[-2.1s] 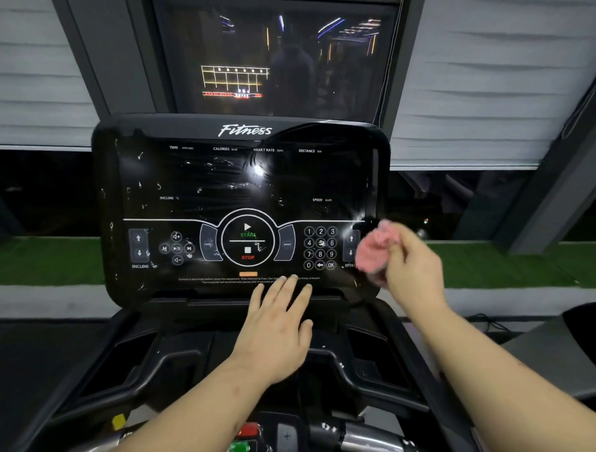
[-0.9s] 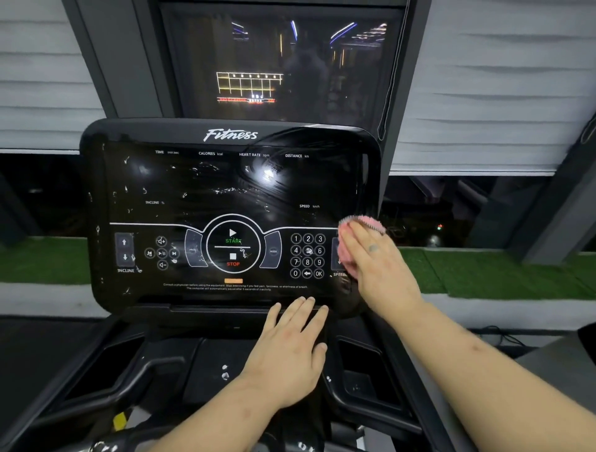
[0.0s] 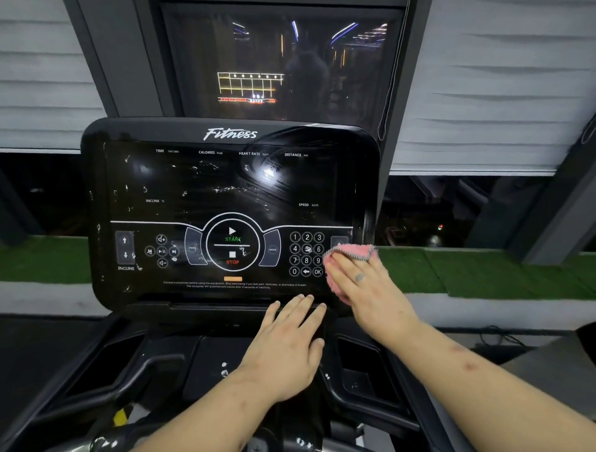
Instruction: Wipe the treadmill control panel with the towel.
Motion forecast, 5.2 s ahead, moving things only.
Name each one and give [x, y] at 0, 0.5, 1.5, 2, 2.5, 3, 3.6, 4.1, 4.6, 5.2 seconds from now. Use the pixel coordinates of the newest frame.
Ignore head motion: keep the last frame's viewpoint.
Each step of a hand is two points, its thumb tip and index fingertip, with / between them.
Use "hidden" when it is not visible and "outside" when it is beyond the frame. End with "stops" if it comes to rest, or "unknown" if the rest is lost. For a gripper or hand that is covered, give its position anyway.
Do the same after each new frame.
pink towel: [346, 263] [351, 232] [355, 254] [353, 189] [354, 196] [352, 273] [350, 173] [351, 255] [352, 300] [321, 173]
left hand: [321, 335]/[324, 297] [321, 334]/[323, 296] [321, 334]/[323, 296] [321, 334]/[324, 296] [318, 312]/[319, 275] [316, 235]/[313, 199] [304, 221]/[301, 187] [304, 224]/[301, 194] [303, 223]/[301, 194] [276, 226]/[277, 194]
right hand: [350, 291]/[331, 258] [353, 253]/[339, 225] [351, 275]/[347, 245] [345, 210]/[350, 176] [347, 219]/[350, 183] [351, 298]/[344, 263] [339, 195]/[345, 162] [345, 282]/[343, 244] [358, 329]/[341, 289] [311, 191]/[310, 160]

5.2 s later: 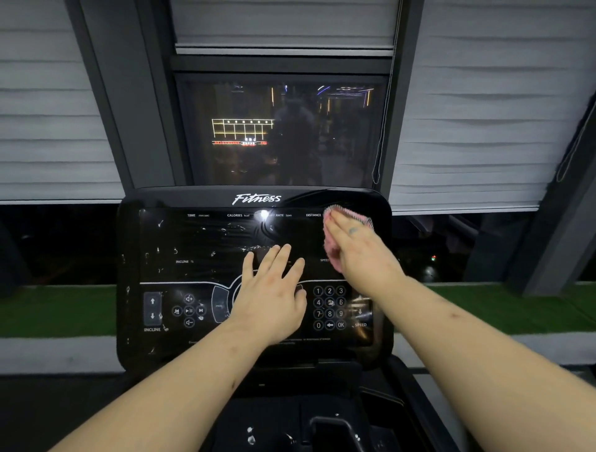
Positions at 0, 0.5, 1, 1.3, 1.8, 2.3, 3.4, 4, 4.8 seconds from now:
pink towel: [340, 230] [338, 249] [345, 321] [340, 310] [335, 221] [336, 312] [321, 255] [311, 317] [290, 225]
left hand: [304, 284]/[302, 252] [292, 287]/[290, 256] [291, 286]/[289, 257] [292, 285]/[290, 256] [292, 285]/[289, 257] [288, 284]/[289, 257] [278, 282]/[282, 252] [254, 281]/[257, 250] [234, 276]/[236, 239]
right hand: [332, 247]/[328, 218] [333, 283]/[324, 241] [360, 357]/[328, 323] [351, 338]/[324, 306] [332, 244]/[319, 214] [351, 341]/[310, 320] [321, 289]/[299, 249] [329, 348]/[291, 317] [272, 252]/[280, 212]

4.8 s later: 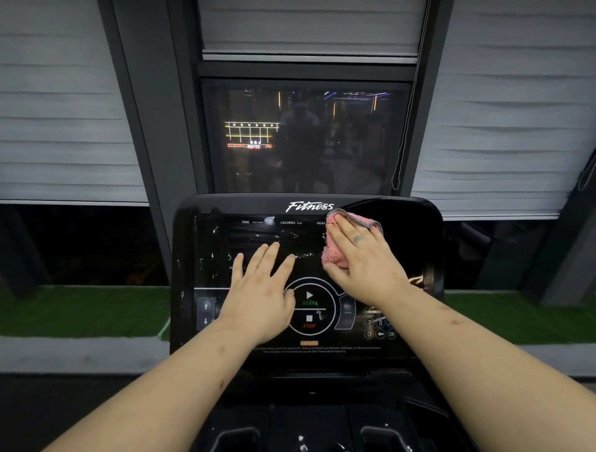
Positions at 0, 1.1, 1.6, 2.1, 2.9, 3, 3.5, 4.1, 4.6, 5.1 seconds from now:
pink towel: [345, 234] [333, 212] [307, 212] [417, 218] [320, 211] [301, 209] [213, 209] [245, 213] [310, 211] [211, 210]
left hand: [292, 284]/[292, 247] [287, 286]/[285, 249] [286, 285]/[285, 248] [289, 285]/[286, 249] [259, 261]/[254, 227] [245, 262]/[240, 227] [200, 280]/[198, 245] stops
right hand: [327, 260]/[333, 220] [319, 222]/[327, 196] [296, 224]/[300, 191] [416, 216]/[423, 194] [304, 215]/[309, 184] [285, 216]/[288, 184] [194, 220]/[193, 184] [237, 217]/[236, 180] [296, 210]/[303, 185] [191, 219]/[192, 182]

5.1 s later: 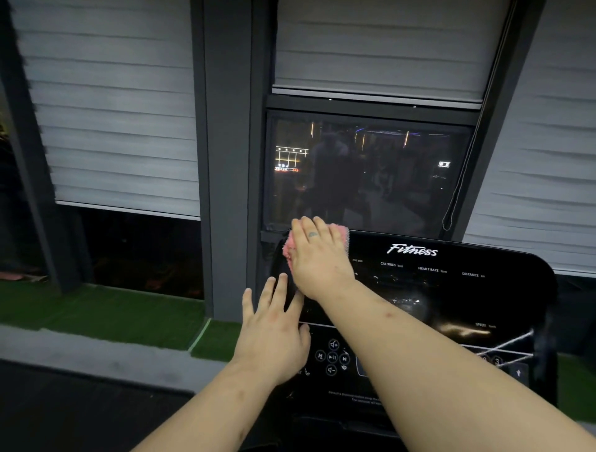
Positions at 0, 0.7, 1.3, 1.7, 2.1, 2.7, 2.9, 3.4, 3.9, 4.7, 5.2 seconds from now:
pink towel: [313, 242] [415, 257] [457, 299] [403, 292] [364, 293] [474, 317] [467, 315] [372, 309] [435, 324] [389, 319] [329, 306]
left hand: [307, 318]/[301, 278] [311, 316]/[302, 281] [333, 315]/[326, 280] [322, 315]/[316, 278] [321, 318]/[315, 280] [319, 332]/[312, 295] [318, 338]/[312, 298] [319, 339]/[313, 298] [319, 340]/[312, 299] [311, 348]/[307, 306] [298, 373]/[297, 334]
right hand: [294, 249]/[297, 213] [407, 258]/[409, 225] [438, 308]/[446, 279] [380, 304]/[388, 275] [351, 313]/[353, 276] [466, 325]/[468, 296] [449, 321]/[455, 295] [350, 330]/[354, 293] [431, 344]/[425, 299] [371, 335]/[375, 304] [317, 336]/[311, 299]

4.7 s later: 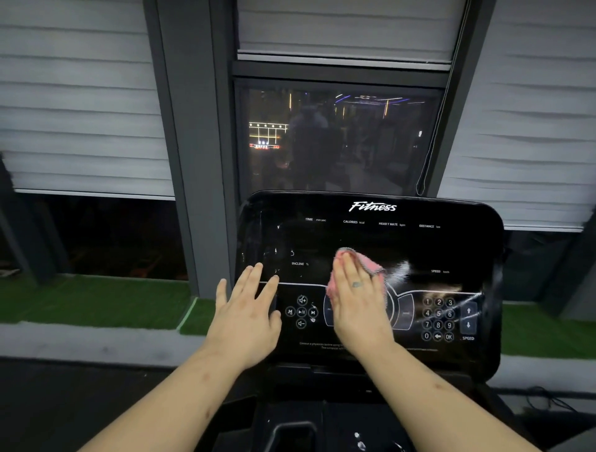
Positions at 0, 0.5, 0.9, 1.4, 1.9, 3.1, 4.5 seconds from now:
pink towel: [353, 273] [296, 266] [294, 233] [294, 287] [289, 234] [262, 254] [263, 298]
left hand: [279, 304]/[274, 267] [267, 327]/[266, 293] [265, 332]/[265, 297] [270, 342]/[268, 304] [265, 340]/[260, 305] [254, 338]/[247, 309] [244, 335]/[244, 306]
right hand: [337, 288]/[341, 260] [287, 294]/[278, 260] [284, 260]/[277, 224] [289, 315]/[277, 284] [277, 257]/[270, 225] [254, 285]/[241, 253] [254, 335]/[245, 307]

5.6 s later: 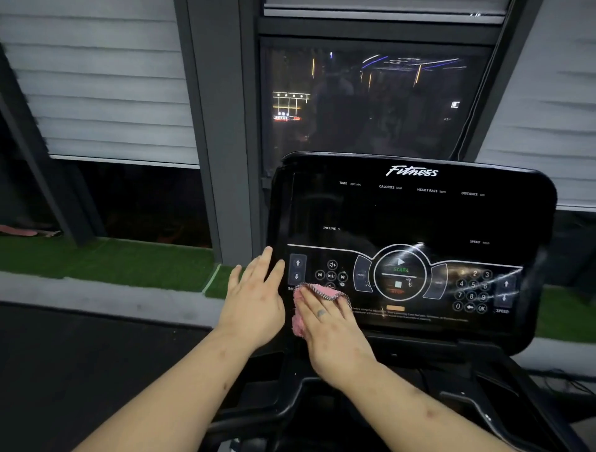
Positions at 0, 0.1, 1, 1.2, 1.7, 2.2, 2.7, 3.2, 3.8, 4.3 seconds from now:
pink towel: [315, 303] [317, 300] [346, 292] [396, 299] [373, 302] [386, 305] [409, 307] [393, 312] [464, 279] [375, 274]
left hand: [276, 290]/[280, 255] [275, 291]/[280, 255] [306, 278]/[302, 242] stops
right hand: [311, 334]/[299, 291] [323, 329]/[308, 285] [359, 310]/[347, 262] [415, 320]/[401, 269] [380, 323]/[385, 279] [396, 311]/[400, 275] [404, 317]/[428, 286] [403, 323]/[409, 285] [466, 290]/[484, 255] [376, 291]/[379, 241]

